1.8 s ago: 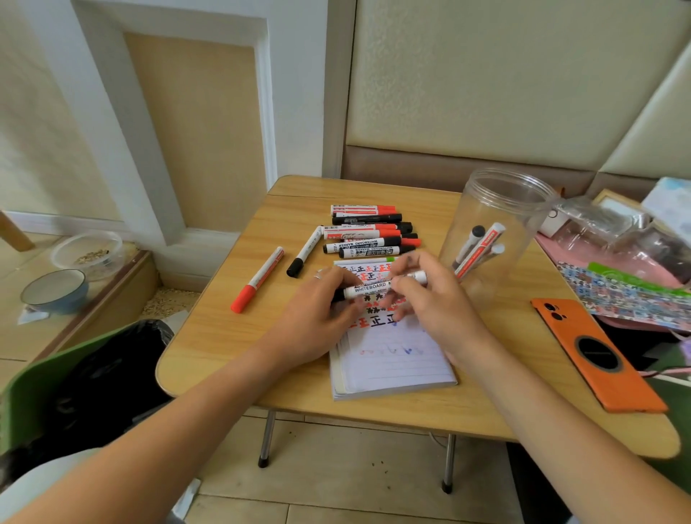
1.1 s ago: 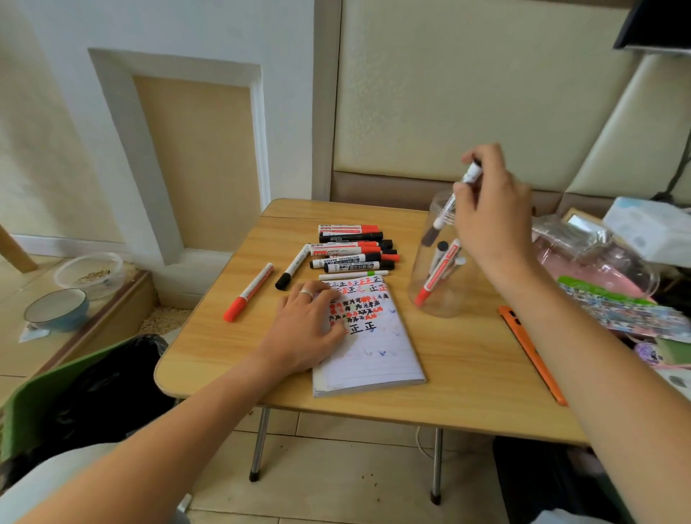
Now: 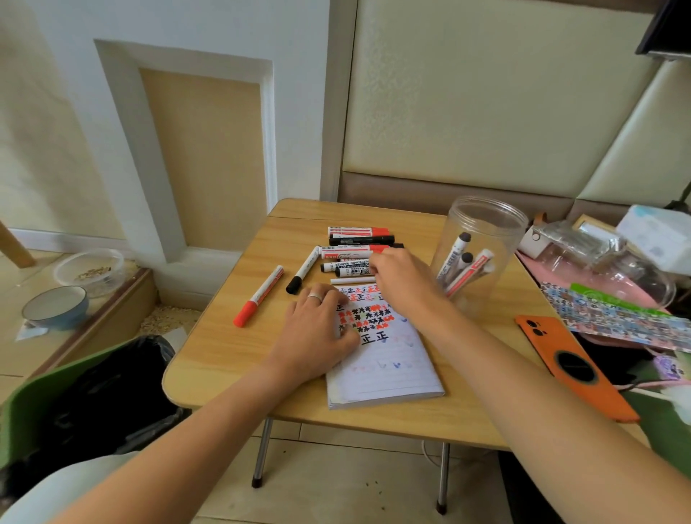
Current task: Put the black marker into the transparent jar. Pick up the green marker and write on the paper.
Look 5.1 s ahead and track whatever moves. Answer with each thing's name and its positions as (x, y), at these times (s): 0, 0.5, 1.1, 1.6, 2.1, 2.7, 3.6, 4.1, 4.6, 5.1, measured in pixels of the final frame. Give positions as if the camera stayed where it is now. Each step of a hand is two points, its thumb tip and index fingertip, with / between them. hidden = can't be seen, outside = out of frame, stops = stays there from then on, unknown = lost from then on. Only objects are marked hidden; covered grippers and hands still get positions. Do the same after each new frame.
slim white and green marker: (356, 280) (354, 273) (391, 288) (373, 318) (366, 323) (389, 310) (428, 297) (427, 303) stops
left hand: (355, 327)/(347, 299) (354, 325)/(349, 296) (358, 312)/(351, 319) (362, 314)/(354, 330) (357, 317)/(351, 330) (354, 319)/(351, 313) (369, 336)/(377, 291) (386, 351)/(383, 305) stops
right hand: (383, 272)/(373, 271) (374, 265)/(370, 268) (383, 292)/(391, 283) (370, 319)/(367, 316) (364, 323)/(364, 323) (393, 313)/(388, 313) (398, 294)/(398, 302) (398, 313)/(407, 315) (398, 318)/(409, 320) (399, 319)/(409, 320)

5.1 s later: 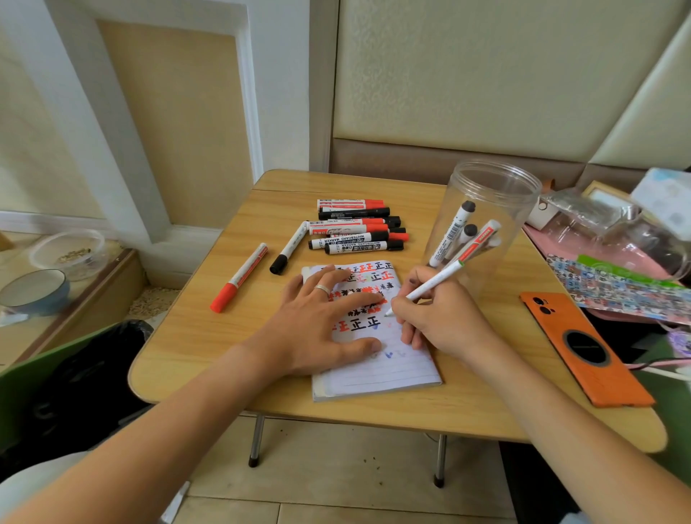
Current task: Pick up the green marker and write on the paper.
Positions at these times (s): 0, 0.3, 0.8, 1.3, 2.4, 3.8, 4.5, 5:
slim white and green marker: (424, 287) (426, 285) (425, 289) (427, 287) (424, 290) (401, 289) (377, 296) (378, 296)
left hand: (378, 340)/(377, 290) (377, 340)/(381, 294) (377, 339)/(381, 294) (377, 340)/(382, 295) (378, 339)/(383, 295) (344, 302)/(352, 296) (357, 292)/(356, 297) (354, 299)/(356, 301)
right hand: (395, 300)/(405, 301) (398, 300)/(406, 301) (396, 302)/(405, 305) (400, 300)/(408, 304) (394, 304)/(404, 306) (366, 296)/(376, 298) (381, 281)/(381, 297) (366, 295)/(370, 301)

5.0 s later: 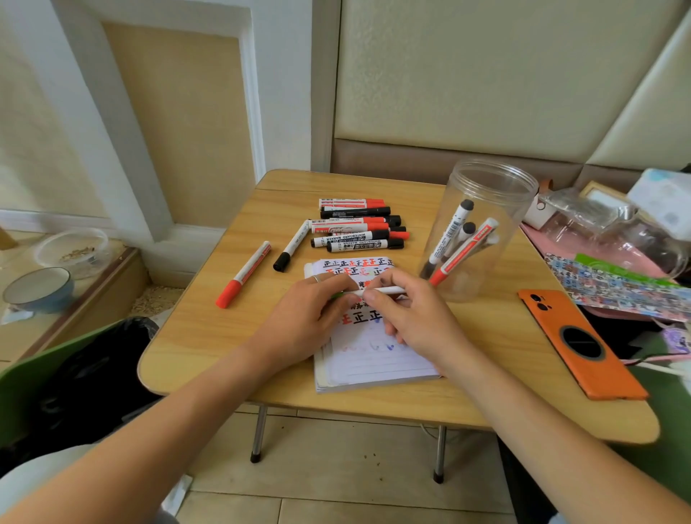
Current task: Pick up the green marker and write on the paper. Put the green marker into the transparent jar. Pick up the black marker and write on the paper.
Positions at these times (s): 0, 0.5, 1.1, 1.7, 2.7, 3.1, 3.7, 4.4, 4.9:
slim white and green marker: (379, 292) (378, 292) (388, 255) (488, 173) hidden hidden hidden hidden hidden
white marker with black cap: (365, 245) (365, 245) (365, 245) (365, 245) (365, 245) (365, 245) (348, 252) (368, 235) (375, 286)
left hand: (355, 294)/(357, 297) (352, 292)/(350, 302) (344, 300)/(343, 278) (348, 306)/(354, 283) (345, 301)/(350, 284) (341, 284)/(348, 278) (339, 288)/(348, 277) (356, 276)/(348, 273) (354, 280)/(348, 299)
right hand: (368, 291)/(371, 297) (364, 284)/(369, 300) (411, 244)/(415, 243) (516, 146)/(512, 137) (422, 168)/(417, 172) (381, 239)/(368, 237) (365, 240)/(360, 239) (366, 232)/(384, 213) (371, 292)/(370, 280)

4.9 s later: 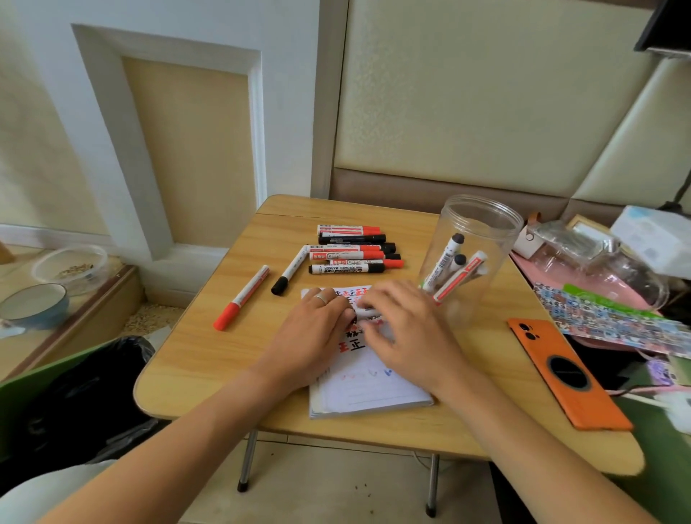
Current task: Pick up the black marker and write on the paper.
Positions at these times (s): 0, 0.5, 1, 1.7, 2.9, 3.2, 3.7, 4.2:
white marker with black cap: (369, 313) (360, 320) (381, 308) (422, 295) (435, 316) stops
left hand: (349, 306)/(343, 324) (352, 307)/(343, 329) (348, 321)/(339, 316) (379, 352)/(373, 309) (388, 357)/(387, 314) stops
right hand: (365, 319)/(365, 307) (356, 326)/(362, 321) (391, 304)/(378, 291) (394, 308)/(391, 292) (389, 318)/(406, 327) (386, 320)/(403, 327) (393, 315)/(406, 324) (388, 319)/(405, 329)

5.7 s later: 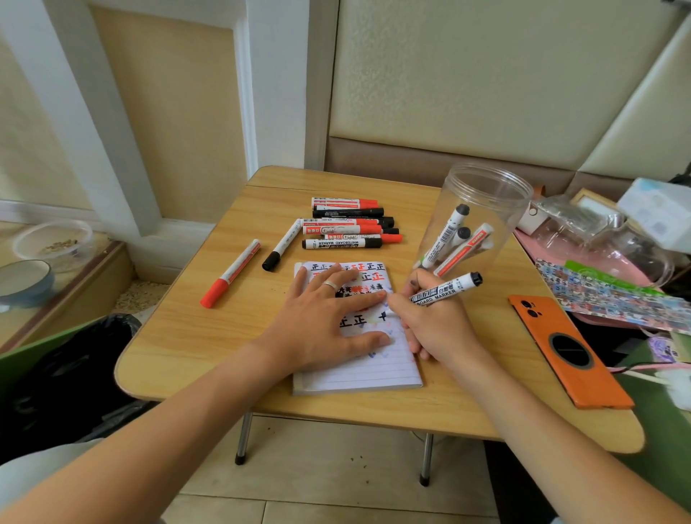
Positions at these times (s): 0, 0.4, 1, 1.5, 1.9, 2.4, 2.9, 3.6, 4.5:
white marker with black cap: (438, 293) (438, 289) (434, 290) (434, 284) (396, 292) (394, 290) (394, 279) (380, 291) (425, 218)
left hand: (386, 334)/(384, 288) (386, 333)/(383, 290) (385, 333)/(383, 289) (344, 313)/(359, 277) (329, 302)/(327, 286) (350, 305)/(349, 292) (357, 293)/(353, 297) (357, 293)/(350, 306) (350, 310)/(366, 279)
right hand: (390, 295)/(407, 302) (387, 297)/(409, 303) (387, 299)/(402, 303) (381, 278)/(399, 287) (366, 284)/(368, 289) (360, 284)/(366, 292) (392, 267)/(400, 275) (378, 269)/(374, 292) (433, 195)/(442, 185)

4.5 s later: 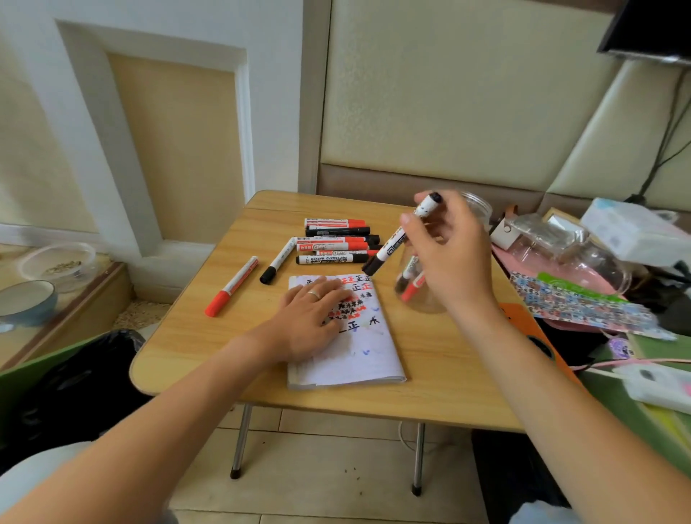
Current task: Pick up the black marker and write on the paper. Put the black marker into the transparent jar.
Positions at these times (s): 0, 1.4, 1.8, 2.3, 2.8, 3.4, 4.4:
white marker with black cap: (402, 233) hidden (425, 249) stops
white marker with black cap: (331, 258) (331, 258) (331, 258) (324, 256) (367, 258) (365, 290) (357, 301)
left hand: (339, 316)/(354, 289) (340, 300)/(346, 293) (324, 288)/(339, 288) (325, 289)/(337, 286) (350, 294)/(340, 292) (341, 295)/(336, 299) (345, 288)/(340, 305)
right hand: (406, 214)/(413, 206) (399, 208)/(397, 205) (353, 244)/(346, 247) (343, 256)/(341, 252) (363, 282)/(365, 269) (384, 279)/(384, 289) (344, 302)/(350, 301)

